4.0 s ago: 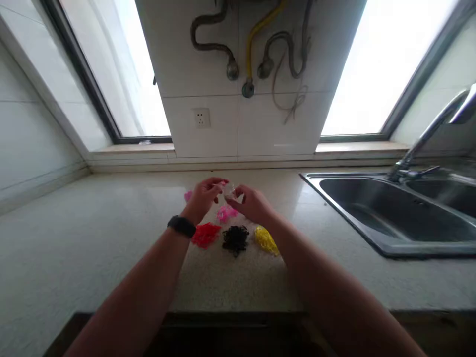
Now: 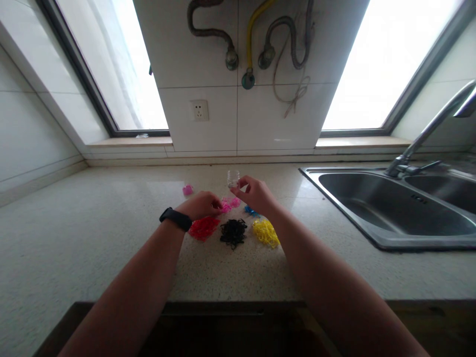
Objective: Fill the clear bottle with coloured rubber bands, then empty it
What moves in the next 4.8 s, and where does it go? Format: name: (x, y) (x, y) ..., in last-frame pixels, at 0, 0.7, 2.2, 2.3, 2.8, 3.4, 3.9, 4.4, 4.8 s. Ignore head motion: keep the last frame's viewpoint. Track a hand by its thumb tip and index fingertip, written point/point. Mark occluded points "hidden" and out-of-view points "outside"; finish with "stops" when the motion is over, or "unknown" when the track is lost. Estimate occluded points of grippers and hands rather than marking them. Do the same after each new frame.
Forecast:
clear plastic bottle: (234, 186) (235, 187) (236, 187) (236, 186) (235, 186) (236, 186) (236, 186) (230, 191) (224, 194)
bunch of pink rubber bands: (225, 206) (225, 207) (224, 206) (225, 206) (226, 205) (226, 204) (224, 198) (216, 170) (220, 171)
left hand: (223, 212)/(220, 215) (219, 214)/(220, 212) (219, 205)/(216, 207) (222, 205)/(219, 208) (226, 209)/(227, 205) (228, 205)/(225, 205) (224, 197)/(220, 200) (218, 172)/(219, 175) (222, 174)/(224, 176)
right hand: (232, 189)/(238, 188) (233, 189)/(239, 188) (233, 189)/(239, 187) (233, 189)/(239, 187) (234, 188)/(239, 187) (233, 188)/(239, 187) (234, 188)/(240, 187) (228, 194)/(234, 191) (222, 197)/(229, 194)

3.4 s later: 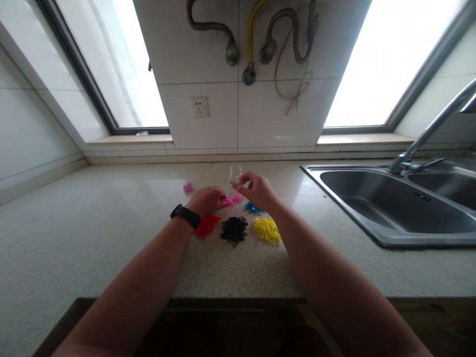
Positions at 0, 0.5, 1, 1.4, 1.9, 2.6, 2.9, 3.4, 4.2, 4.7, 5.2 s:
clear plastic bottle: (237, 183) (237, 184) (231, 189) (225, 192) (227, 192) (229, 192) (229, 191) (228, 191) (237, 182) (234, 183) (216, 176)
bunch of pink rubber bands: (227, 201) (225, 196) (217, 168) (221, 168) (223, 173) (224, 173) (231, 203) (230, 202) (237, 195) (234, 196) (216, 191)
left hand: (228, 203)/(225, 203) (224, 194)/(220, 197) (219, 169)/(220, 173) (222, 172)/(224, 173) (223, 175)/(224, 176) (223, 174)/(225, 175) (223, 173)/(226, 174) (221, 171)/(226, 168) (222, 201)/(227, 199) (223, 191)/(229, 188) (218, 181)/(218, 176)
right hand: (234, 185)/(240, 185) (234, 185)/(240, 184) (228, 191)/(234, 189) (223, 194)/(230, 192) (225, 193)/(231, 190) (226, 192)/(232, 190) (226, 192)/(233, 190) (226, 191)/(233, 189) (236, 183)/(240, 182) (233, 184)/(237, 182) (232, 200)/(231, 190)

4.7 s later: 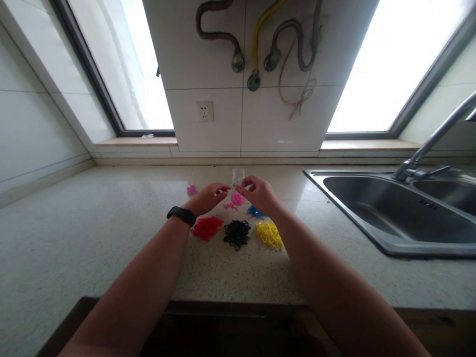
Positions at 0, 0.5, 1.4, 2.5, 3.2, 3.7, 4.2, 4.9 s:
clear plastic bottle: (238, 186) (220, 179) (217, 179) (217, 179) (227, 189) stops
bunch of pink rubber bands: (237, 199) (219, 194) (216, 192) (216, 193) (222, 204) stops
small pinch of pink rubber bands: (230, 206) (230, 206) (225, 204) (225, 207) (242, 169) (238, 169) (234, 169) hidden
left hand: (227, 194)/(232, 191) (222, 184)/(222, 179) (219, 183)/(218, 179) (219, 184)/(218, 180) (228, 196)/(228, 190) stops
right hand: (237, 188)/(240, 186) (235, 203)/(234, 194) (234, 201)/(233, 201) (229, 207)/(226, 209) (243, 169)/(242, 169) (239, 172)/(240, 169) (238, 172)/(238, 170) (237, 174)/(233, 170)

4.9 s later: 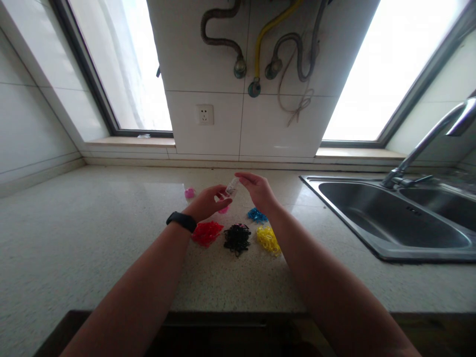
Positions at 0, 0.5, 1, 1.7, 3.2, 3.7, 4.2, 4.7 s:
clear plastic bottle: (229, 193) (224, 190) (221, 188) (220, 187) (212, 179) stops
bunch of pink rubber bands: (223, 209) (220, 204) (218, 202) (217, 201) (212, 193) stops
left hand: (230, 200)/(231, 195) (226, 195)/(226, 190) (223, 193)/(222, 188) (221, 192)/(220, 187) (213, 182)/(211, 180) stops
right hand: (239, 179)/(235, 175) (238, 187)/(237, 187) (236, 224)/(238, 225) (232, 217)/(233, 221) (217, 207)/(215, 208) (213, 217)/(202, 215) (218, 214)/(207, 213) (223, 217)/(209, 219)

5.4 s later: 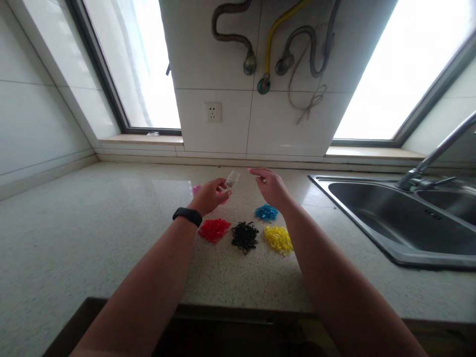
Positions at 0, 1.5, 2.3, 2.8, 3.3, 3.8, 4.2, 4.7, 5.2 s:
clear plastic bottle: (228, 186) (255, 186) (289, 177) (288, 178) (287, 179) (286, 179) (282, 180) stops
bunch of pink rubber bands: hidden (256, 203) (286, 192) (285, 192) (285, 193) (284, 194) (281, 195) stops
left hand: (231, 193)/(229, 186) (253, 194)/(258, 185) (264, 213)/(267, 208) (265, 212)/(266, 211) (260, 211)/(264, 207) (263, 217)/(262, 208) (265, 216)/(263, 212) (271, 221)/(269, 208) (268, 216)/(264, 212)
right hand: (258, 178)/(248, 171) (254, 199)/(251, 188) (287, 182)/(287, 179) (285, 182)/(286, 179) (284, 184)/(285, 181) (283, 184)/(285, 181) (280, 186)/(282, 183) stops

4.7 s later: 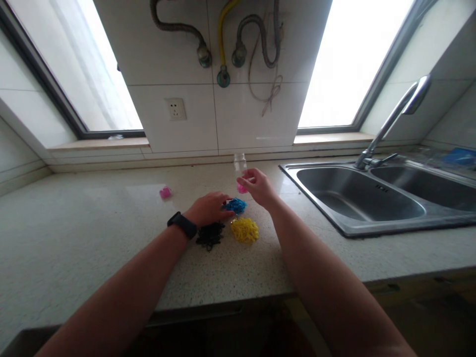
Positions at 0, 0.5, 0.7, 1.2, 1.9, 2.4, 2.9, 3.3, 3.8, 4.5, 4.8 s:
clear plastic bottle: (241, 173) (239, 172) (239, 173) (238, 175) (236, 179) stops
bunch of blue rubber bands: (233, 205) (234, 205) (233, 204) (232, 202) (219, 179) (224, 151) (230, 155) (228, 159) (225, 166) (227, 169) (236, 184)
left hand: (234, 214)/(234, 201) (233, 209)/(230, 206) (231, 209)/(229, 207) (228, 203)/(227, 203) (219, 182)/(219, 183) (226, 151)/(224, 154) (229, 156)/(229, 157) (228, 160)/(227, 161) (223, 166)/(223, 168) (224, 162)/(222, 173) (227, 160)/(223, 171)
right hand: (238, 179)/(243, 175) (236, 180)/(241, 176) (236, 181)/(241, 176) (235, 181)/(241, 177) (234, 187)/(238, 180) (233, 189)/(236, 181) stops

